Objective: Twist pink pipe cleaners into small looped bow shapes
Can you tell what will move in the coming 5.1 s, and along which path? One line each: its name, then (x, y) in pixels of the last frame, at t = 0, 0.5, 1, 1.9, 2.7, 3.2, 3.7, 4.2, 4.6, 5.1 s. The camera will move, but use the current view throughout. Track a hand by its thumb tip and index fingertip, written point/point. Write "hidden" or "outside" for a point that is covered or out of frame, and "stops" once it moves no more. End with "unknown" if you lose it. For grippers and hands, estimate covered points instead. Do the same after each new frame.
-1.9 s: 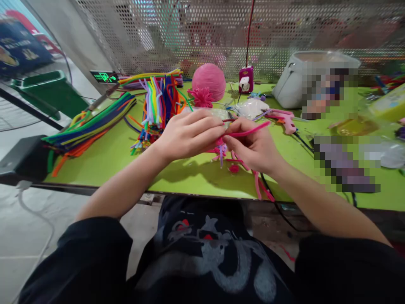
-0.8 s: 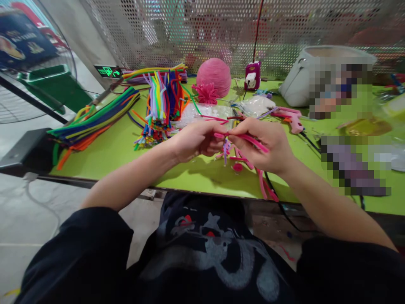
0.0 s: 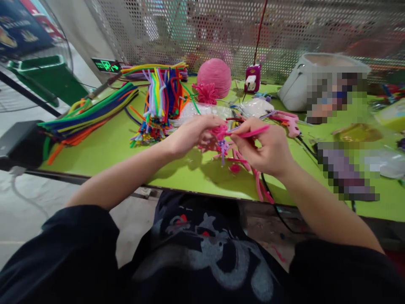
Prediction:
pink pipe cleaner bow: (232, 133) (225, 148) (229, 132) (223, 145) (227, 126) (223, 134) (227, 128) (223, 126) (231, 137) (228, 148)
left hand: (227, 127)/(221, 132) (233, 139)/(210, 149) (231, 135)/(215, 141) (231, 136)/(200, 146) (223, 131)/(216, 114) (227, 123)/(201, 134) (231, 128)/(211, 133) (221, 148)/(224, 112) (221, 143)/(221, 142) (225, 155)/(223, 156)
right hand: (233, 137)/(237, 143) (232, 148)/(230, 155) (230, 138)/(233, 143) (235, 147)/(229, 151) (241, 134)/(240, 138) (237, 141)/(232, 147) (234, 129)/(244, 138) (236, 131)/(245, 141) (218, 144)/(231, 147) (235, 149)/(237, 155)

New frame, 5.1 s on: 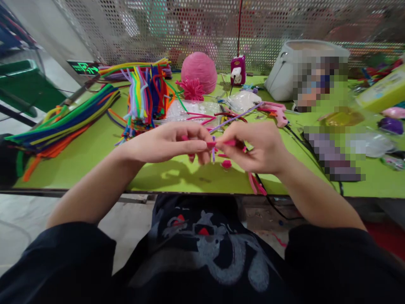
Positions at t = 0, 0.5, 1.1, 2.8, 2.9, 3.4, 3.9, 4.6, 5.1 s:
pink pipe cleaner bow: (214, 144) (209, 130) (202, 119) (195, 120) (198, 125) (196, 127) (197, 119) (203, 133) (207, 141)
left hand: (211, 153)/(211, 153) (202, 135)/(199, 134) (199, 141)/(200, 111) unknown
right hand: (221, 145)/(224, 152) (211, 132)/(227, 137) (222, 123)/(235, 133) (226, 126)/(232, 135) (222, 129)/(233, 135) (228, 137)/(221, 140) (226, 140)/(225, 139) (197, 137)/(207, 139) (201, 142)/(208, 144)

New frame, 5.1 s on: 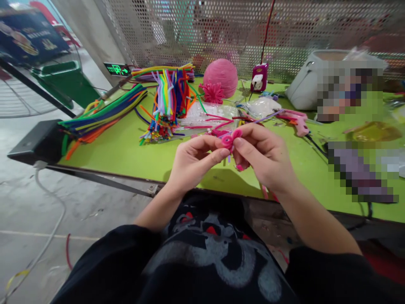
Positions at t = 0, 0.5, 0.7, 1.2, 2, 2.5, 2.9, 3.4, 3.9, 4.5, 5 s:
pink pipe cleaner bow: (230, 139) (225, 158) (227, 158) (223, 151) (238, 144) (236, 147) (231, 146) (223, 141) stops
left hand: (230, 154)/(224, 148) (228, 153)/(223, 158) (225, 151)/(223, 153) (222, 148)/(214, 153) (233, 143)/(223, 149) (234, 148)/(215, 155) (230, 143)/(212, 151) (209, 132)/(213, 139) (231, 144)/(212, 157) stops
right hand: (227, 139)/(230, 142) (226, 158)/(227, 165) (229, 154)/(232, 162) (222, 150)/(223, 158) (224, 147)/(231, 148) (224, 151)/(230, 157) (219, 150)/(226, 154) (217, 149)/(230, 153) (226, 144)/(229, 149) (227, 147)/(228, 149) (226, 146)/(222, 148)

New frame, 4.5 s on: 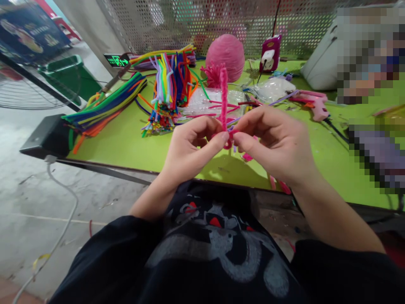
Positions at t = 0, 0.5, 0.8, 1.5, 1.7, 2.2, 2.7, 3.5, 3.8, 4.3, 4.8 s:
pink pipe cleaner bow: (226, 131) (226, 130) (224, 127) (233, 121) (232, 128) (234, 132) (236, 135) (236, 127) (234, 127) (215, 132) (230, 123)
left hand: (238, 134)/(220, 145) (238, 132)/(217, 146) (239, 129)/(220, 137) (224, 125)/(222, 127) (238, 129)/(222, 134) (236, 141)/(226, 141) (232, 146)/(224, 136) (242, 126)/(220, 140) (226, 114)/(218, 136) (212, 141)/(212, 136) (248, 221)/(249, 224)
right hand: (232, 135)/(234, 137) (231, 134)/(227, 136) (261, 104)/(254, 107) (225, 134)/(229, 136) (224, 138)/(227, 143) (226, 134)/(233, 144) (226, 141)/(232, 145) (228, 137)/(236, 141) (233, 129)/(240, 138) (228, 168)/(223, 156) (233, 175)/(228, 161)

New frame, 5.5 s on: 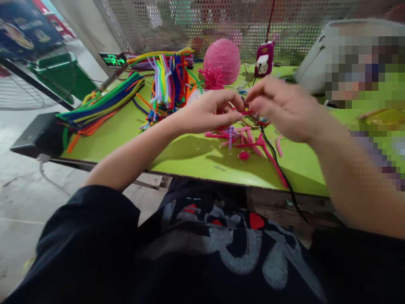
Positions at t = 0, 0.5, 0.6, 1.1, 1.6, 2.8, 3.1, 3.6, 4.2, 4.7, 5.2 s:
pink pipe cleaner bow: (246, 112) (228, 103) (229, 102) (237, 112) (240, 111) (243, 112) (241, 116) (247, 107) (245, 104) (240, 109) (239, 110)
left hand: (243, 127)/(240, 122) (216, 66)/(219, 102) (227, 84)/(220, 106) (241, 105)/(226, 121) (238, 124)/(232, 121) (243, 128)/(235, 125) (237, 126)/(235, 124) (242, 108)/(233, 116) (240, 107)/(226, 116) (246, 112)/(228, 115) (237, 102)/(231, 117)
right hand: (243, 107)/(245, 107) (251, 111)/(245, 122) (250, 113)/(245, 123) (236, 120)/(239, 131) (233, 119)/(245, 135) (237, 118)/(240, 123) (235, 122)/(239, 126) (240, 107)/(245, 115) (242, 107)/(245, 111) (237, 111)/(241, 118) (242, 115)/(239, 123)

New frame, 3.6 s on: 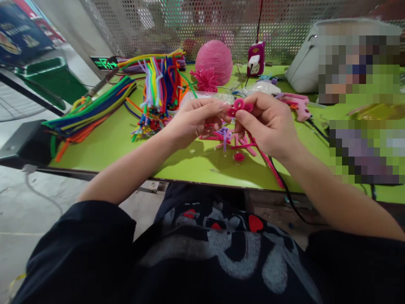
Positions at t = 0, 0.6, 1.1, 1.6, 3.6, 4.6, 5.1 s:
pink pipe cleaner bow: (239, 108) (237, 105) (232, 110) (231, 111) hidden hidden hidden
bundle of multicolored pipe cleaners: (153, 88) (153, 88) (153, 88) (153, 88) (111, 51) (99, 22) (127, 63)
long pink pipe cleaner: hidden hidden hidden hidden hidden (119, 22) outside
left hand: (234, 109)/(226, 117) (232, 109)/(219, 117) (239, 114)/(221, 117) (229, 104)/(223, 118) (116, 44)/(114, 56) (122, 54)/(122, 54) (138, 72)/(126, 68)
right hand: (231, 109)/(238, 116) (233, 109)/(238, 112) (229, 113)/(234, 119) (234, 116)/(232, 124) (116, 54)/(137, 63) (133, 57)/(138, 60) (187, 7)/(182, 2)

